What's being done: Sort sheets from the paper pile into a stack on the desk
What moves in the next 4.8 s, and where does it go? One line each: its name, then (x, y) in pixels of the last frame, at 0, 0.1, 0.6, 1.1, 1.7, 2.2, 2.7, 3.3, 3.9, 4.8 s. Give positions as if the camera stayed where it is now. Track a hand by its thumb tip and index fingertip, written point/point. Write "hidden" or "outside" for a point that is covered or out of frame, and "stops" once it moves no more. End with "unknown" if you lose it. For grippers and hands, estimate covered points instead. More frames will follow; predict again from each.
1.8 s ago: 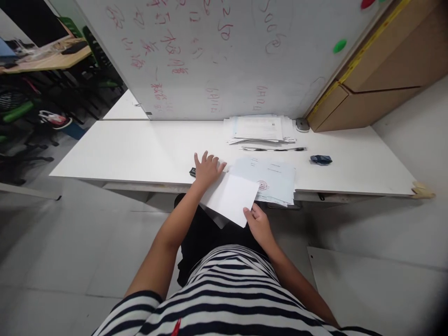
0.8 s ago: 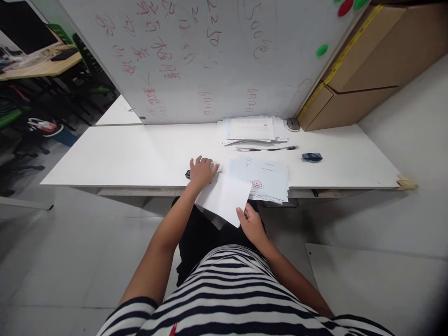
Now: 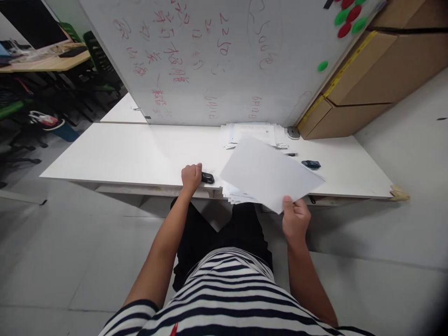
set of white sheets: (270, 174) (269, 178) (260, 185) (257, 177) (254, 179) (254, 178) (253, 179) (254, 180) stops
left hand: (200, 164)/(201, 174) (200, 165)/(201, 174) (199, 165)/(199, 175) (199, 166)/(199, 175) (258, 210)/(263, 195) (257, 205)/(257, 189) (258, 205)/(260, 193) (257, 205)/(260, 193) (231, 191)/(232, 182) (182, 159)/(185, 164)
right hand: (286, 197)/(282, 200) (291, 197)/(287, 204) (282, 198)/(278, 203) (280, 186)/(280, 181) (263, 159)/(264, 159) (259, 161)/(265, 165) (241, 162)/(241, 161) (238, 164)/(240, 163) (259, 147)/(256, 138) (259, 144)/(257, 143)

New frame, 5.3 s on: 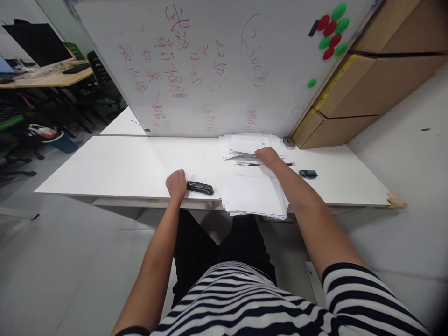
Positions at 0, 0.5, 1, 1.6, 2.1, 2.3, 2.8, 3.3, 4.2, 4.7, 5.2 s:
set of white sheets: (251, 146) (250, 146) (249, 145) (260, 142) (251, 189) (263, 195) (341, 212) (370, 241) (259, 173) (247, 190) (247, 179)
pale blue printed forms with red stamp: hidden hidden hidden hidden hidden hidden (220, 108) (260, 138) (250, 143) stops
left hand: (181, 171)/(184, 176) (180, 171)/(184, 175) (180, 171)/(183, 176) (181, 173)/(181, 170) (229, 189)/(226, 186) (235, 191)/(232, 195) (218, 131)/(215, 141) (261, 152)/(255, 142) (244, 176)/(240, 170) (241, 187)/(238, 180) (242, 187)/(237, 179)
right hand: (257, 155)/(255, 154) (260, 157)/(258, 156) (259, 155)/(258, 154) (275, 160)/(272, 165) (275, 207)/(269, 211) (282, 209)/(275, 208) (338, 230)/(330, 225) (362, 262)/(355, 259) (276, 194)/(270, 187) (253, 190)/(251, 187) (262, 199)/(263, 191)

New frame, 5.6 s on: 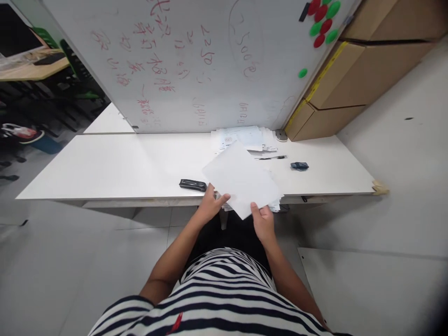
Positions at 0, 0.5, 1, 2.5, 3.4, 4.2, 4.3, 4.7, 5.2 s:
set of white sheets: (241, 179) (230, 202) (219, 207) (265, 194) (247, 188) stops
left hand: (228, 192)/(220, 179) (196, 184)/(196, 180) (199, 178)/(199, 180) (182, 172)/(186, 181) stops
right hand: (253, 203)/(250, 200) (249, 212)/(245, 209) (236, 212)/(233, 208) (283, 206)/(281, 203) (267, 194)/(277, 186) (253, 148)/(246, 136) (251, 150)/(246, 139) (250, 149)/(249, 147) (250, 146)/(249, 143)

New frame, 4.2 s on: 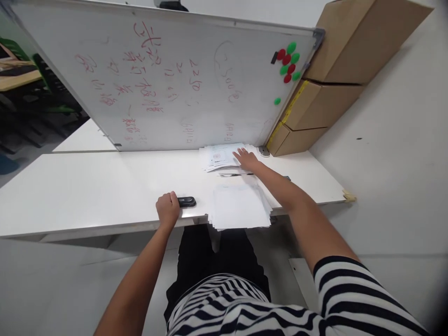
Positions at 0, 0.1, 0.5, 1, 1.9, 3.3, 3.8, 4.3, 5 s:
pale blue printed forms with red stamp: (227, 155) (227, 155) (229, 157) (228, 156) (228, 155) (227, 155) (225, 153) (226, 147) (234, 142)
left hand: (172, 193)/(175, 202) (172, 193)/(175, 203) (173, 194)/(174, 203) (173, 194)/(174, 204) (173, 194)/(175, 204) (173, 195)/(175, 204) (213, 147)/(215, 155) (222, 151)/(219, 154) (217, 154)/(209, 151)
right hand: (242, 165)/(234, 153) (239, 167)/(234, 156) (238, 166)/(237, 164) (239, 163)/(237, 160) (240, 164)/(237, 163) (233, 165)/(233, 164) (234, 161)/(233, 162) (228, 157)/(230, 155) (236, 151)/(236, 150)

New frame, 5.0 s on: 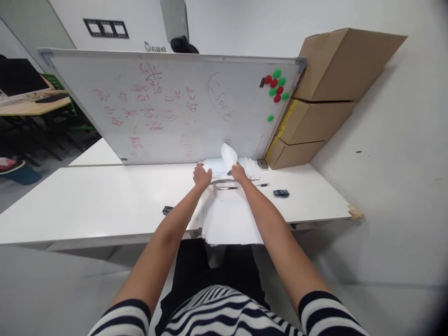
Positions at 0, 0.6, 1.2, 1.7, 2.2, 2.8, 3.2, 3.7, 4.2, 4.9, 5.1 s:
black stapler: (169, 211) (169, 211) (169, 211) (169, 211) (178, 218) (183, 224) (175, 214) (182, 224) (174, 218) stops
pale blue printed forms with red stamp: (229, 158) (218, 218) (233, 222) (225, 221) (213, 237) (203, 240) (206, 243) (204, 244) (237, 236) (231, 223) (229, 225)
left hand: (213, 169)/(206, 166) (203, 231)/(202, 219) (216, 223)/(213, 213) (208, 225)/(208, 221) (180, 219)/(182, 210) (189, 210)/(193, 207) (201, 211)/(200, 206) (185, 210)/(185, 218) (166, 210)/(169, 212) (165, 208)/(165, 218) (164, 208)/(166, 217)
right hand: (232, 166)/(233, 165) (221, 247)/(233, 229) (251, 223)/(251, 215) (241, 229)/(239, 223) (229, 243)/(229, 237) (216, 248)/(216, 241) (211, 253)/(209, 255) (212, 262)/(209, 263) (252, 251)/(251, 244) (250, 229)/(255, 217) (245, 218)/(252, 202)

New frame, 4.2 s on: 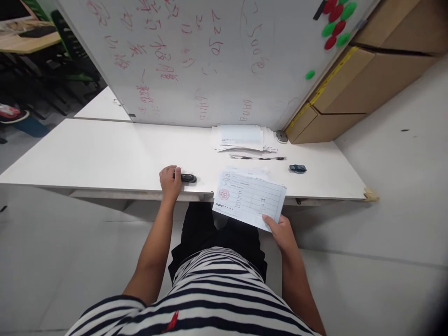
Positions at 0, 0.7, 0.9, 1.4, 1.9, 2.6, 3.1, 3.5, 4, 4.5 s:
pale blue printed forms with red stamp: (249, 200) (244, 188) stops
set of pale blue and white sheets: (241, 136) (241, 136) (241, 136) (241, 136) (242, 135) (240, 136) (240, 137) (241, 137) (237, 128) (232, 153)
left hand: (178, 169)/(181, 172) (178, 167)/(178, 177) (176, 167)/(178, 176) (176, 168)/(179, 176) (176, 168)/(179, 177) (176, 169)/(178, 176) (176, 168)/(178, 176) (176, 169)/(179, 176) (176, 169)/(179, 176) (189, 168)/(189, 161)
right hand: (264, 214)/(261, 209) (262, 196)/(268, 185) (260, 185)/(269, 170) (241, 146)/(243, 141) (244, 145)/(247, 144) (243, 146)/(245, 148) (242, 147)/(246, 148) (248, 149)/(244, 146) (248, 141)/(245, 133) (258, 170)/(253, 160)

